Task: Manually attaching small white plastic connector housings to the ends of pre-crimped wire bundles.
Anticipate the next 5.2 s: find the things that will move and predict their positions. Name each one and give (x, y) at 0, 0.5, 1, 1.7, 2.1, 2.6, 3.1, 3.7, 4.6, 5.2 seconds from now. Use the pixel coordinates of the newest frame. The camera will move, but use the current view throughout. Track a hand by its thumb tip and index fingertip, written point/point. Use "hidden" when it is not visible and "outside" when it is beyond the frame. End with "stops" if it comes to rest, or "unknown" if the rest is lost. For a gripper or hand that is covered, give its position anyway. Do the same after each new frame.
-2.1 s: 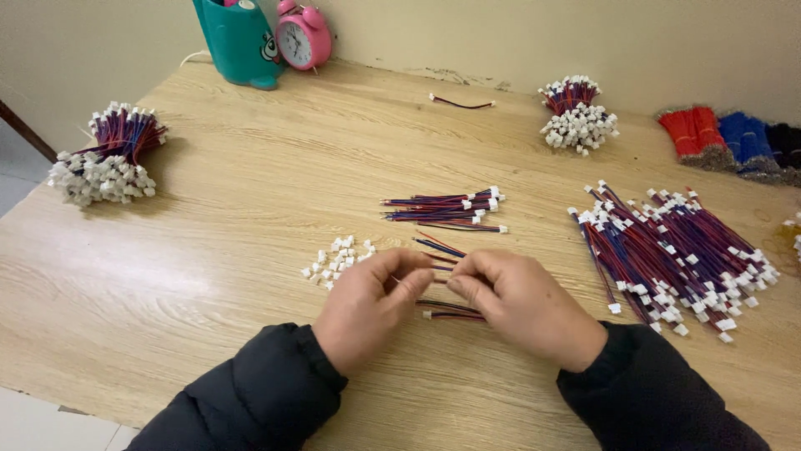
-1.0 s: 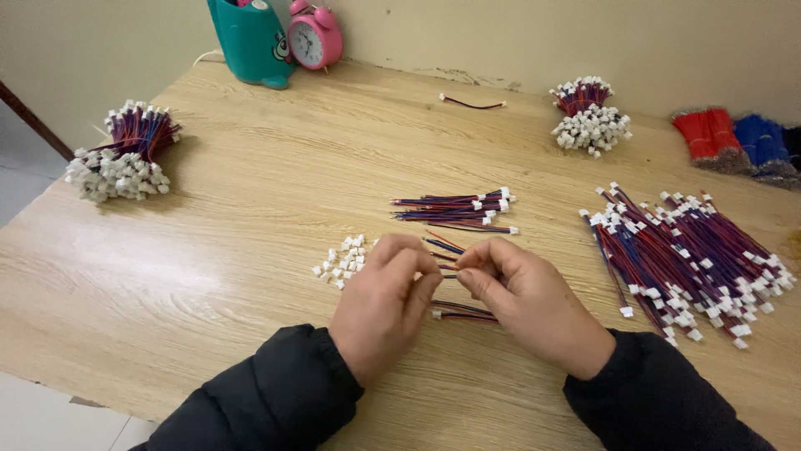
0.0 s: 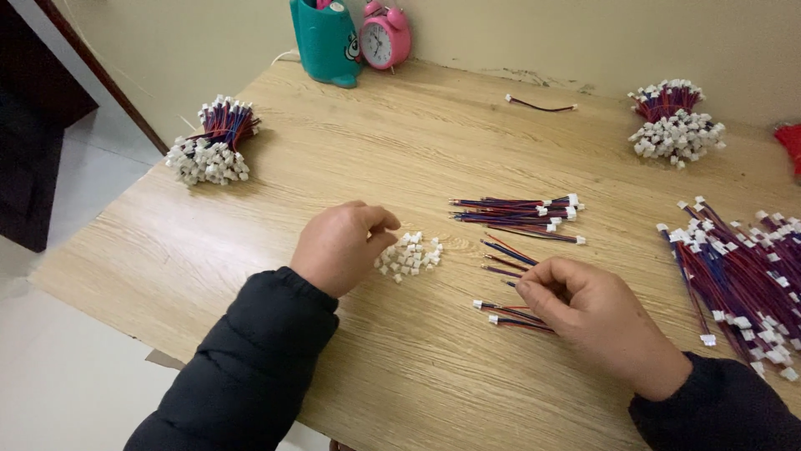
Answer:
left hand: (391, 236)/(393, 228) (381, 264)/(384, 259) (465, 259)/(467, 251) (494, 283)/(492, 288) (499, 289)/(498, 293) (498, 287)/(492, 296) (497, 283)/(490, 303) (499, 284)/(491, 304) (483, 281)/(492, 272) (485, 286)/(495, 278)

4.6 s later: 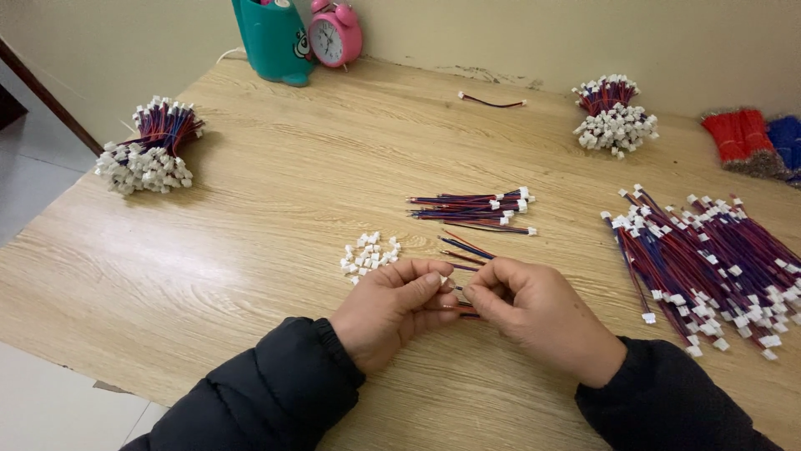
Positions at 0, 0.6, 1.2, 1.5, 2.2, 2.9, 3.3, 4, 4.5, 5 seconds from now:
red, blue and black crimped wire set: (461, 288) (462, 286) (463, 285) (462, 285) (461, 286) (463, 289) (464, 290) (463, 290) (465, 285) (478, 270)
small white connector housing: (446, 282) (449, 283) (449, 284) (449, 284) (447, 283) (450, 286) (453, 289) (451, 288) (452, 284) (463, 269)
left hand: (440, 279)/(448, 269) (442, 284)/(451, 275) (442, 283)/(451, 277) (442, 282)/(452, 276) (441, 284)/(450, 275) (444, 283)/(450, 278) (446, 285)/(452, 279) (444, 286)/(452, 279) (447, 282)/(454, 278) (463, 270)/(468, 261)
right hand: (470, 292)/(473, 305) (471, 288)/(476, 301) (473, 291)/(478, 302) (474, 290)/(479, 302) (471, 291)/(475, 302) (470, 292)/(476, 305) (476, 295)/(484, 306) (472, 296)/(480, 309) (472, 291)/(478, 302) (489, 268)/(489, 273)

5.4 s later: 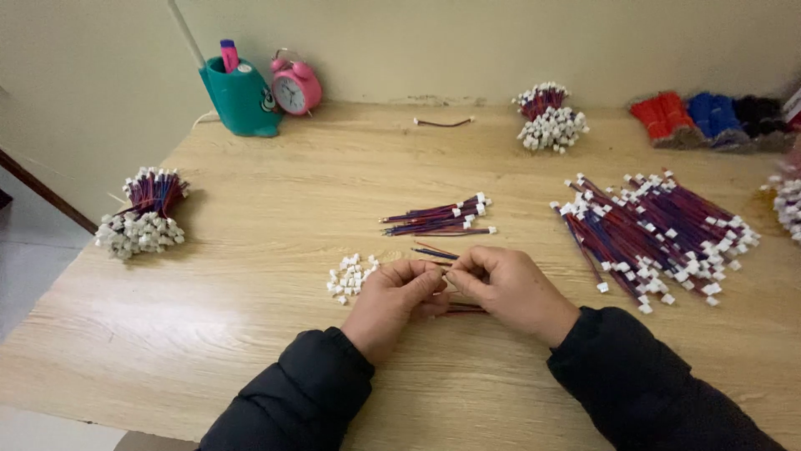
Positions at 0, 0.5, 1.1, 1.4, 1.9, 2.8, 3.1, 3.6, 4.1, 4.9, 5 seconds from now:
red, blue and black crimped wire set: (447, 272) (450, 278) (449, 282) (449, 283) (450, 285) (451, 287) (451, 285) (449, 289) (451, 282) (445, 286) (445, 286)
right hand: (451, 275)/(453, 277) (453, 282)/(459, 286) (453, 287)/(457, 290) (454, 289)/(457, 292) (455, 289)/(458, 291) (456, 290)/(463, 293) (455, 288)/(461, 292) (450, 289)/(454, 295) (437, 294)/(431, 292) (447, 291)/(459, 292) (448, 289)/(461, 291)

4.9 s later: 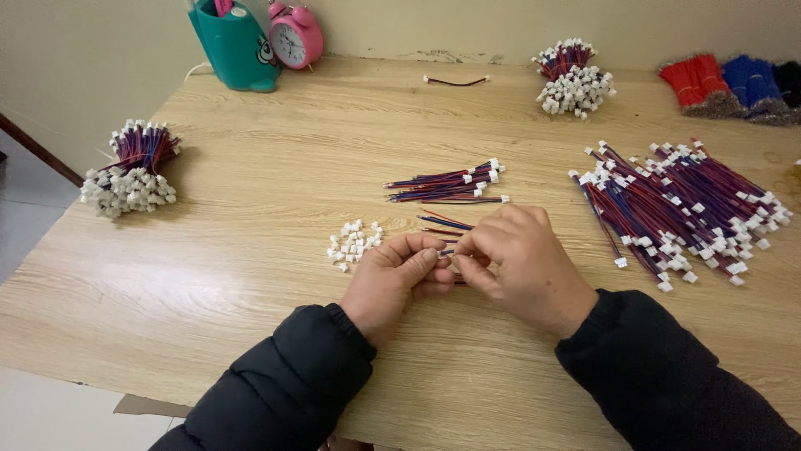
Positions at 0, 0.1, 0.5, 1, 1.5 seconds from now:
red, blue and black crimped wire set: (451, 254) (451, 255) (452, 254) (451, 258) (517, 204)
small white connector housing: (441, 254) (441, 254) (441, 256) (445, 258) (501, 200)
right hand: (454, 260)/(466, 261) (455, 258)/(469, 261) (457, 256)/(473, 262) (452, 259)/(465, 265) (510, 207)/(510, 207)

